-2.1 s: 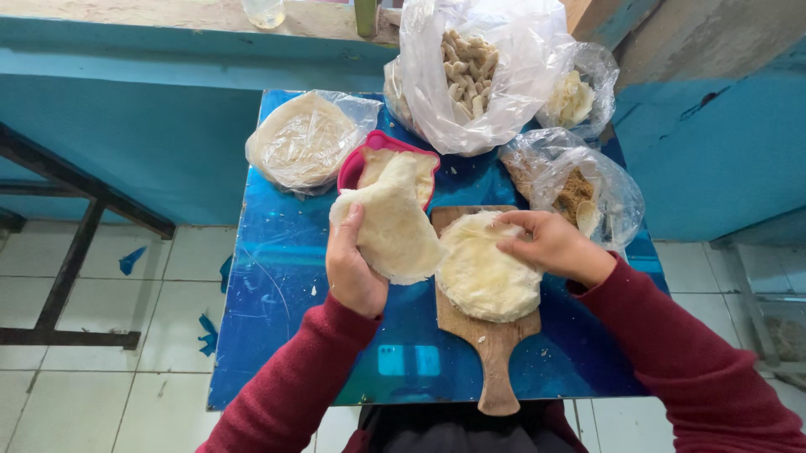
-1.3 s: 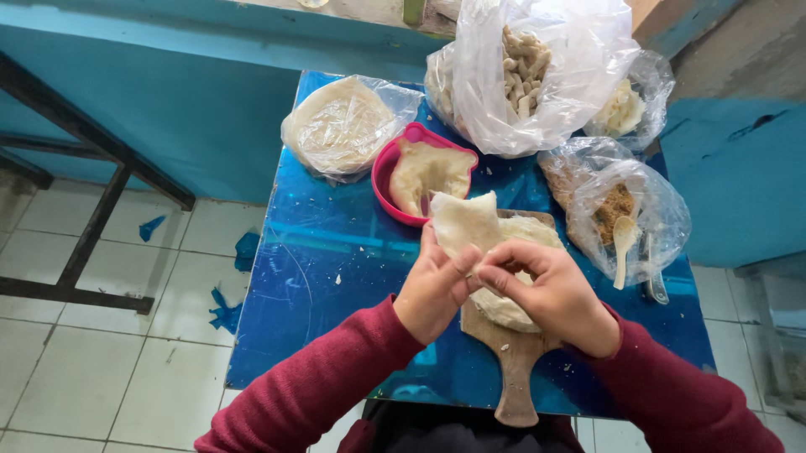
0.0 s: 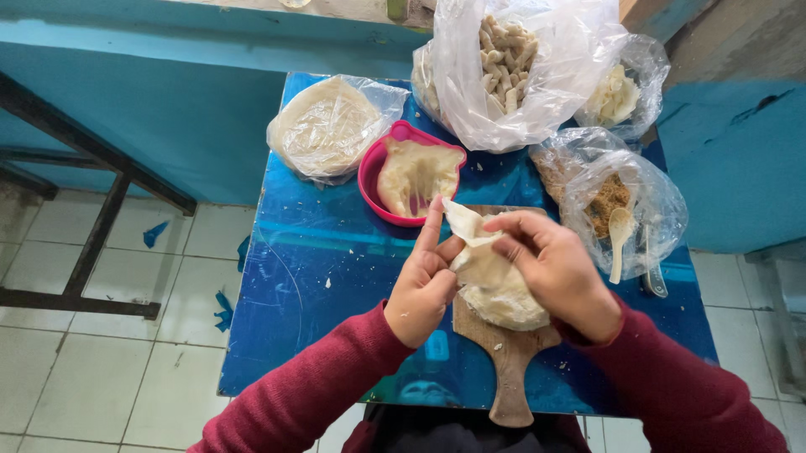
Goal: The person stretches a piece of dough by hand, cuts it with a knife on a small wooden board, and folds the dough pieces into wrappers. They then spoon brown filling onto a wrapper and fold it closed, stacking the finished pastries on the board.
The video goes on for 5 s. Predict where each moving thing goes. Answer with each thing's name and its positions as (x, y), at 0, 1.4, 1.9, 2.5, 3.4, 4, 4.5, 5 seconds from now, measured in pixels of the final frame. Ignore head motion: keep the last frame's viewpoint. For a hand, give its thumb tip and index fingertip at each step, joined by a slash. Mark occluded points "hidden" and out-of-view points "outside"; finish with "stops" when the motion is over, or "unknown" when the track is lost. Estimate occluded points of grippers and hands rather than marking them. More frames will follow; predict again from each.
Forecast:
thin round dough wrapper: (479, 252) (469, 269) (488, 268) (485, 267) (445, 265) (473, 271) (470, 261) (450, 319)
thin round dough wrapper: hidden hidden hidden hidden (492, 260) (512, 287) (517, 274) (530, 348)
left hand: (455, 279)/(437, 195) (459, 254)/(453, 235) (453, 251)/(455, 244) (454, 255)/(450, 246) (429, 242)/(433, 237) (467, 261)/(464, 236) (456, 262)/(458, 240) (435, 330)/(456, 313)
right hand: (496, 244)/(489, 229) (474, 252)/(467, 246) (503, 221)/(500, 226) (498, 226)/(497, 230) (508, 224)/(504, 229) (503, 243)/(496, 230) (503, 237)/(504, 235) (537, 273)/(531, 272)

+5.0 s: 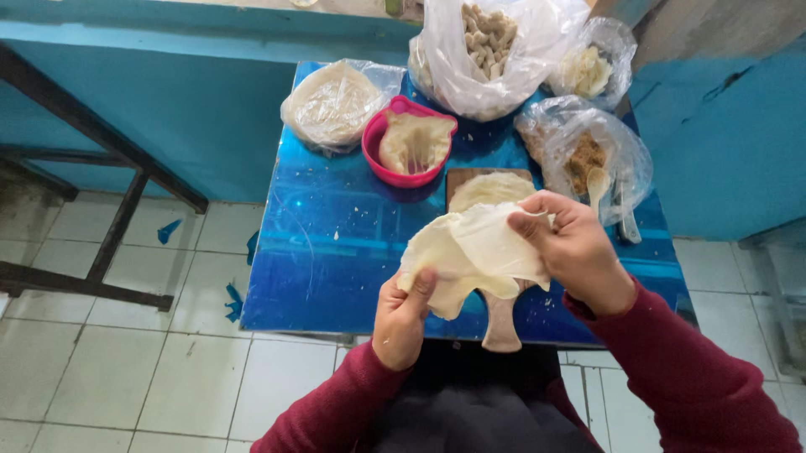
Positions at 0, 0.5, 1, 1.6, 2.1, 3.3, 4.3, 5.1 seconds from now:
thin round dough wrapper: (441, 264) (427, 338) (348, 343) (388, 269) (434, 174) (502, 208) (476, 221) (476, 226)
thin round dough wrapper: (497, 242) (568, 272) (505, 229) (494, 222) (486, 190) stops
left hand: (428, 272)/(447, 261) (381, 320)/(405, 300) (307, 339)/(334, 318) (356, 254)/(373, 232) (395, 152)/(426, 142) (455, 202)/(481, 191) (448, 214)/(474, 217) (469, 226)/(474, 225)
right hand: (516, 217)/(512, 219) (580, 215)/(573, 218) (517, 197)/(505, 181) (506, 211)/(486, 162) (479, 202)/(473, 192) (534, 170)/(506, 175) (481, 230)/(485, 219) (491, 223)/(490, 211)

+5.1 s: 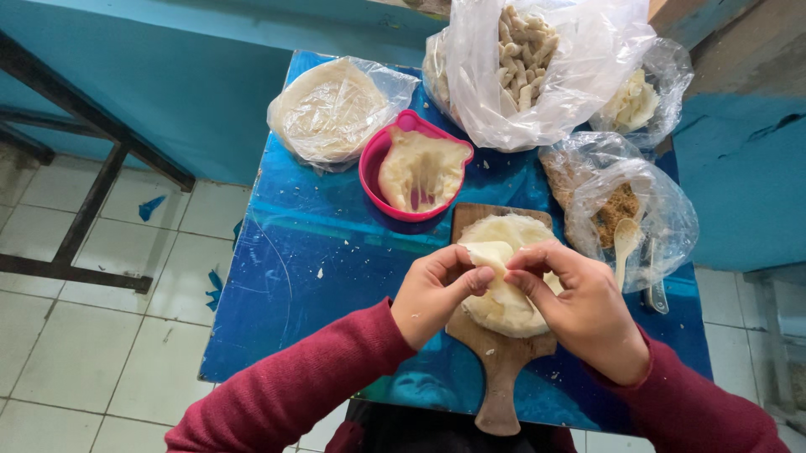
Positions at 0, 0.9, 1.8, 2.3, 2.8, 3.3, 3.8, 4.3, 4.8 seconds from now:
thin round dough wrapper: (495, 277) (492, 272) (490, 269) (486, 272) (479, 260) (471, 281) (486, 322) (484, 334) (475, 360)
left hand: (486, 274)/(491, 271) (494, 290)/(485, 280) (482, 278)/(480, 254) (483, 271)/(475, 268) (473, 263)/(476, 259) (485, 314)/(472, 306) (477, 345)/(467, 333) (471, 352)/(464, 336) (459, 353)/(459, 341)
right hand: (514, 277)/(514, 262) (507, 278)/(498, 276) (495, 271)/(498, 248) (496, 271)/(494, 252) (496, 268)/(487, 262) (489, 302)/(487, 283) (490, 357)/(489, 347) (495, 360)/(493, 352) (488, 359)/(491, 348)

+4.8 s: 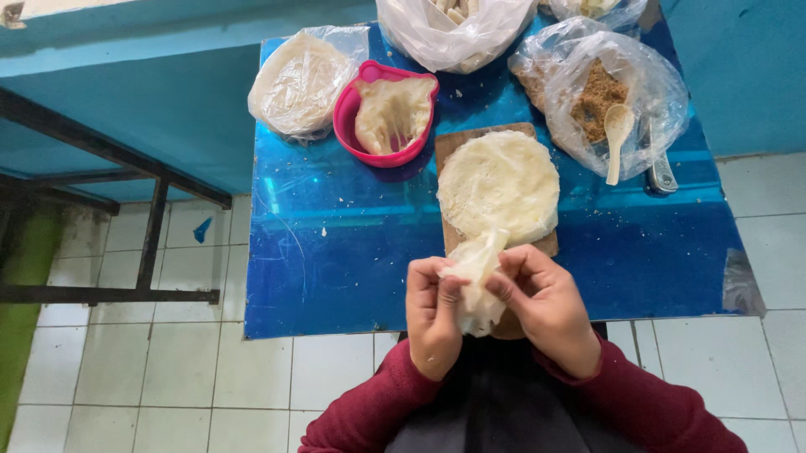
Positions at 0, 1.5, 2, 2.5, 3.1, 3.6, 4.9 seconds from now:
thin round dough wrapper: (476, 282) (482, 284) (356, 297) (296, 302) (413, 235) (502, 190) (498, 178)
thin round dough wrapper: hidden (510, 269) (597, 216) (489, 194) (473, 175) hidden hidden
left hand: (457, 277)/(456, 267) (442, 249)/(458, 255) (311, 253)/(347, 238) (259, 279)/(277, 278) (394, 214)/(406, 205) (471, 181)/(463, 140) (501, 219)/(471, 152)
right hand: (490, 279)/(493, 269) (552, 237)/(535, 240) (633, 161)/(606, 162) (487, 212)/(477, 195) (491, 224)/(463, 145) (531, 176)/(522, 161) (501, 207)/(497, 156)

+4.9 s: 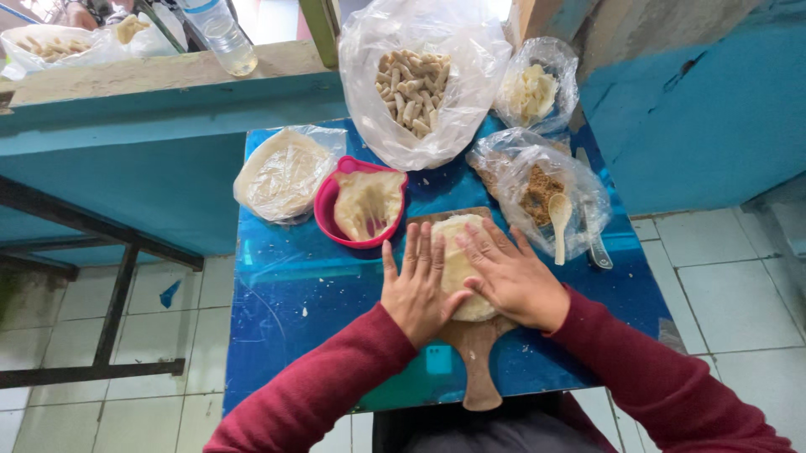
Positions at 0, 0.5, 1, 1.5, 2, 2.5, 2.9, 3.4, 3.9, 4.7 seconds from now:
kitchen knife: (596, 242) (596, 242) (597, 242) (669, 219) (575, 242) (492, 245) (499, 236) (516, 233) (528, 236) (479, 250)
left hand: (469, 293)/(440, 235) (473, 304)/(468, 244) (470, 318)/(478, 279) (486, 312)/(494, 284) (533, 352)/(530, 292) (466, 296)/(474, 267) (475, 301)/(477, 275) (488, 331)/(489, 257) (476, 298)/(485, 278) (429, 247)/(440, 209)
right hand: (468, 282)/(463, 237) (582, 233)/(576, 217) (595, 268)/(607, 233) (668, 244)/(661, 262) (595, 293)/(582, 278) (514, 279)/(518, 256) (516, 274)/(518, 255) (537, 274)/(543, 251) (546, 275)/(552, 252) (498, 285)/(498, 253)

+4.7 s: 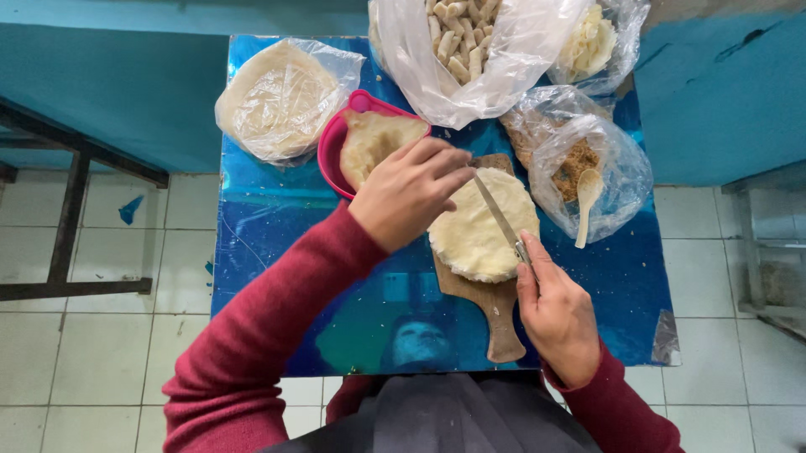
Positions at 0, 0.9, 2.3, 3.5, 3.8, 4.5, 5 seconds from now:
stack of dough wrappers: (484, 226) (484, 226) (484, 226) (484, 226) (482, 219) (456, 232) (508, 292)
kitchen knife: (504, 224) (496, 230) (505, 257) (563, 280) (526, 247) (531, 248) (514, 240)
left hand: (447, 213)/(468, 173) (483, 203)/(482, 203) (487, 192)/(482, 195) (455, 219)/(435, 185) (453, 210)/(425, 201) (449, 211)/(431, 196) (493, 302)/(504, 265)
right hand: (520, 265)/(525, 231) (502, 255)/(503, 219) (522, 314)/(527, 278) (583, 327)/(589, 301) (539, 295)/(550, 267) (539, 294)/(552, 270) (521, 304)/(518, 275)

